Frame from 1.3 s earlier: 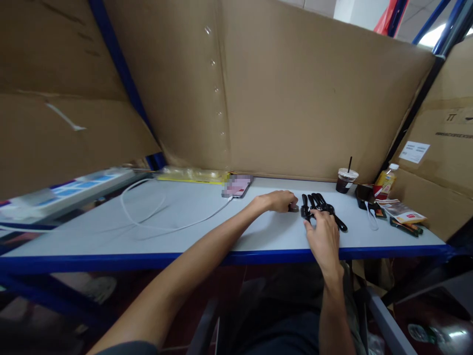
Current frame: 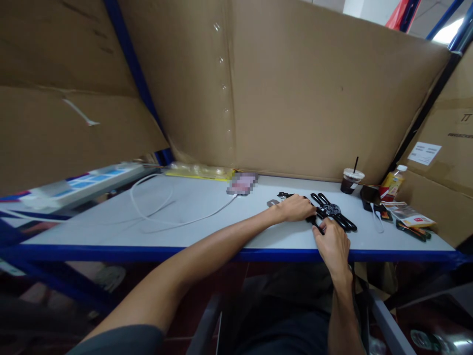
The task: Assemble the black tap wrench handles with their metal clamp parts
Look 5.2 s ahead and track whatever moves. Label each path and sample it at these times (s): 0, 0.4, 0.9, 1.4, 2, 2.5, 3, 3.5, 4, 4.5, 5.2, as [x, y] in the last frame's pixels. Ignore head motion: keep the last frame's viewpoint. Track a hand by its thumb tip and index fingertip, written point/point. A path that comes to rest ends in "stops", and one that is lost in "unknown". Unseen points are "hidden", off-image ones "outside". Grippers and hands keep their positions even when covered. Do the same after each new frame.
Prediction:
left hand: [313, 213]/[308, 214] [307, 208]/[306, 209] [309, 208]/[311, 208] [309, 211]/[312, 211] [312, 212]/[312, 211] [304, 212]/[306, 211] [311, 207]/[311, 206] [305, 213]/[305, 212] [305, 208]/[307, 207] [313, 211]/[311, 210] [316, 217]/[310, 209]
right hand: [317, 227]/[320, 229] [313, 226]/[316, 229] [312, 226]/[314, 227] stops

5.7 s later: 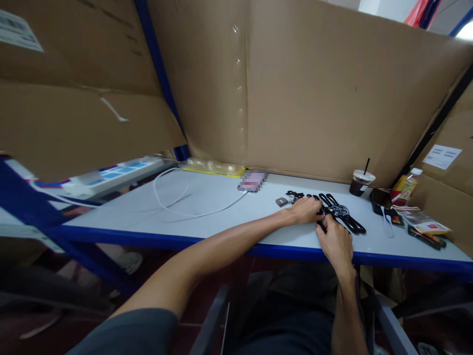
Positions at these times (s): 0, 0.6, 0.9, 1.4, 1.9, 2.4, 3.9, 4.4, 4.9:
small grey clamp plate: hidden hidden hidden hidden hidden hidden [313, 189] [281, 189] hidden
left hand: [324, 216]/[317, 212] [322, 218]/[320, 207] [316, 213]/[316, 211] [317, 212]/[314, 213] [316, 206]/[311, 213] [301, 189]/[298, 190] [308, 189]/[314, 190] [282, 190]/[281, 186] [298, 197]/[301, 191]

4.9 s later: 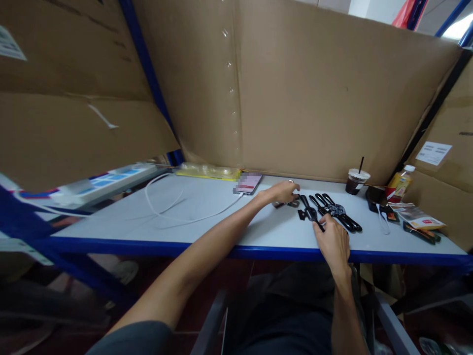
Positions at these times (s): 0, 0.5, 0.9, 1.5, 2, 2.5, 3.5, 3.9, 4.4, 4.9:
black watch-shaped handle: [311, 214] [311, 214] [312, 215] [365, 214] [351, 213] [346, 211] stops
black watch-shaped handle: [323, 211] [323, 211] [323, 211] [323, 211] [323, 211] [323, 211] [315, 217] stops
right hand: [317, 223]/[321, 225] [317, 224]/[321, 224] [320, 226]/[324, 226] [372, 226]/[373, 227] [364, 224]/[366, 219] [364, 227]/[363, 222] [320, 226]/[321, 228] [321, 227]/[322, 226] stops

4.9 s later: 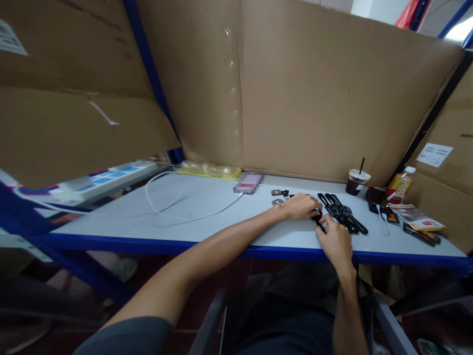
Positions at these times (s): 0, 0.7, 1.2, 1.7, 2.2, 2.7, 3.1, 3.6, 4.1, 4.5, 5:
right hand: [321, 227]/[321, 225] [320, 227]/[321, 236] [321, 228]/[321, 236] [317, 226]/[321, 233] stops

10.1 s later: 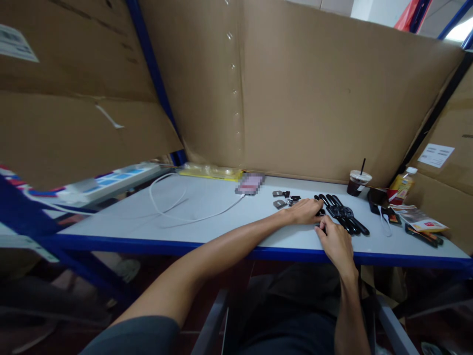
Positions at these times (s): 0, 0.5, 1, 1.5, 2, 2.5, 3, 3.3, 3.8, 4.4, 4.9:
black watch-shaped handle: [321, 213] [319, 212] [318, 214] [319, 215] [322, 213] [320, 213] [323, 217] [346, 206] [366, 214] [360, 216] [354, 213]
left hand: [324, 217]/[320, 210] [323, 216]/[318, 209] [307, 208]/[310, 206] [308, 211]/[313, 216] [307, 211]/[319, 215] [301, 209]/[303, 215] stops
right hand: [319, 228]/[320, 229] [319, 227]/[321, 228] [320, 226]/[322, 228] [324, 224]/[328, 223] [326, 223]/[327, 223] [326, 226]/[329, 224] [331, 232]/[336, 231] [354, 223]/[356, 222] [374, 229]/[374, 227] [374, 231]/[375, 223] [372, 233]/[364, 218]

